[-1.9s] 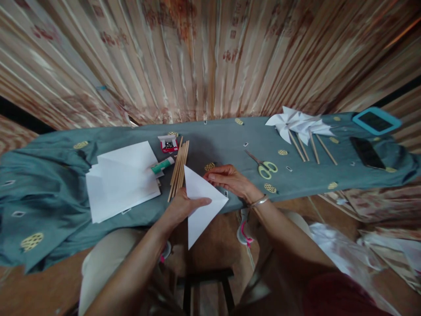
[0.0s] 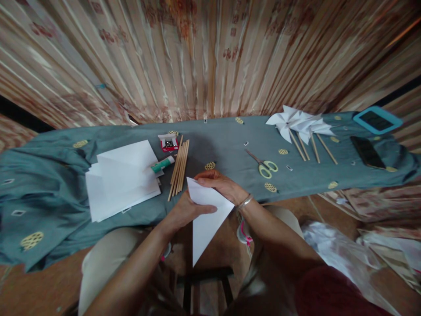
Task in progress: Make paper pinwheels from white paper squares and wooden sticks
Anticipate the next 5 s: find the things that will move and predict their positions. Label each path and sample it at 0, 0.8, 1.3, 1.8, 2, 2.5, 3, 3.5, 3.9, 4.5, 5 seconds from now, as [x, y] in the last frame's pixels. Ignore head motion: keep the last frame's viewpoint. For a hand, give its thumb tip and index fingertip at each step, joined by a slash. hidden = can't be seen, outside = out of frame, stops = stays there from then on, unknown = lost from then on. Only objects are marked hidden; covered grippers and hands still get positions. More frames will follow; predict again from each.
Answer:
creased white paper square: [207, 213] [212, 222] [212, 189] [214, 174] [215, 171] [218, 172] [218, 172] [220, 173] [224, 179] [235, 160] [206, 151]
left hand: [217, 207]/[212, 198] [223, 219]/[218, 211] [203, 188]/[208, 196] [211, 188]/[216, 187] [207, 191]/[214, 182] [215, 186]/[220, 178] [219, 190]/[220, 177] [209, 179]/[206, 159] [210, 175]/[204, 165] [209, 168]/[210, 166] [198, 157]/[191, 145]
right hand: [195, 184]/[194, 184] [204, 196]/[190, 176] [223, 179]/[219, 180] [229, 168]/[232, 178] [229, 161]/[234, 172] [228, 166]/[238, 175] [235, 166]/[229, 160] [226, 178]/[218, 168] [234, 169]/[235, 155] [257, 147]/[253, 142] [259, 155]/[254, 154]

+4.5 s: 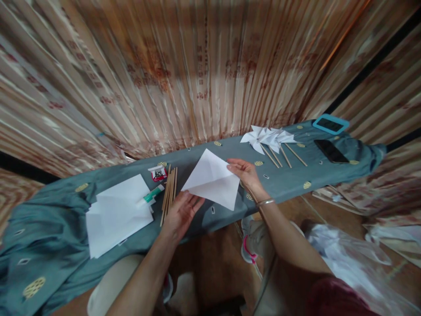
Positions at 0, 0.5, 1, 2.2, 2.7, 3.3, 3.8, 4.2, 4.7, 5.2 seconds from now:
creased white paper square: [212, 180] [188, 177] [169, 168] [164, 165] [173, 166] stops
green-handled scissors: [240, 176] [238, 174] [239, 181] [204, 210] [204, 206] stops
left hand: [190, 191]/[192, 189] [181, 183]/[175, 174] [161, 175]/[156, 169] [158, 173]/[152, 168] [166, 174]/[161, 168] stops
right hand: [227, 167]/[227, 163] [237, 171]/[234, 171] [245, 185]/[243, 181] [202, 222]/[194, 212] [202, 217]/[193, 208] [203, 217]/[194, 209] stops

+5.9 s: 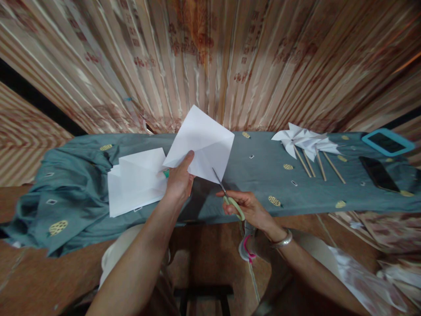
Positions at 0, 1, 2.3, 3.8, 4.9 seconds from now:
creased white paper square: [201, 146] [205, 149] [210, 153] [214, 155] [215, 156]
left hand: [194, 151]/[190, 143] [198, 152]/[193, 146] [203, 156]/[198, 148] [207, 159]/[202, 151] [207, 160]/[204, 152]
right hand: [225, 209]/[215, 197] [224, 208]/[216, 198] [223, 205]/[216, 196] [224, 202]/[221, 196] [223, 200]/[220, 195]

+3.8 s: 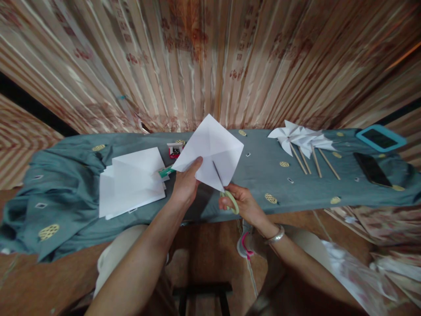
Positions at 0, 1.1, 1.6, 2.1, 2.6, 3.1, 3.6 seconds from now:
creased white paper square: [210, 154] [210, 155] [201, 148] [220, 173] [234, 173] [225, 166] [182, 142]
green-handled scissors: [224, 188] [224, 188] [222, 195] [266, 167] [263, 167] [255, 166] [231, 185]
left hand: [203, 158]/[198, 150] [203, 159]/[199, 152] [195, 154]/[189, 146] [212, 172]/[208, 165] [225, 180]/[223, 179] [235, 179]/[230, 172] [184, 154]/[185, 152]
right hand: [220, 202]/[218, 195] [219, 200]/[216, 194] [222, 207]/[214, 200] [253, 177]/[254, 166] [247, 176]/[250, 169] [239, 169]/[242, 165] [226, 194]/[219, 188]

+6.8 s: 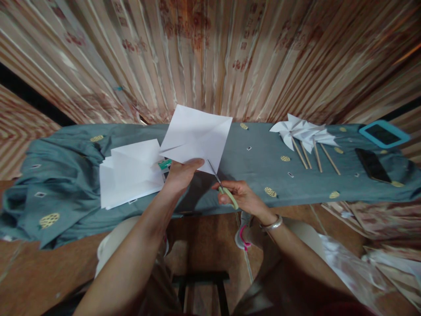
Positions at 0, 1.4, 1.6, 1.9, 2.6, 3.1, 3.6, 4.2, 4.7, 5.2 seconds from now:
creased white paper square: [197, 139] [205, 144] [205, 144] [205, 145] [207, 146] [209, 147] stops
right hand: [217, 199]/[212, 192] [216, 196]/[212, 190] [217, 196]/[212, 189] [216, 199]/[212, 189] [215, 196]/[215, 186] [214, 196]/[215, 180] [214, 195]/[216, 182] [214, 193]/[219, 183] stops

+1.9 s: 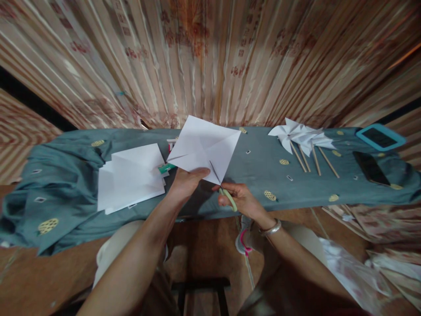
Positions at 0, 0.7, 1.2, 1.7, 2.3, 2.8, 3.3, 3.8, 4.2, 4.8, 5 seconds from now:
creased white paper square: [205, 149] [207, 151] [208, 151] [208, 151] [210, 152] [209, 152] [210, 153] [209, 153] [208, 151] [201, 151] [221, 159]
green-handled scissors: [222, 186] [222, 184] [223, 185] [222, 184] [223, 184] [223, 184] [223, 183] [223, 184] [222, 188] [257, 166] [267, 160]
left hand: [211, 170]/[206, 165] [212, 172]/[209, 164] [212, 173]/[209, 167] [213, 172]/[208, 166] [213, 174]/[209, 168] [213, 174]/[209, 168] [214, 174]/[209, 168] [213, 175]/[209, 168] [212, 172]/[207, 166] [204, 168]/[200, 158] [212, 179]/[211, 169]
right hand: [216, 203]/[212, 193] [215, 200]/[215, 190] [214, 200]/[214, 184] [214, 199]/[216, 186] [214, 198]/[218, 187] [214, 197]/[220, 187] [214, 198]/[221, 188] [214, 197]/[222, 189] [214, 200]/[213, 184] [253, 168]/[244, 169] [263, 159]/[252, 161]

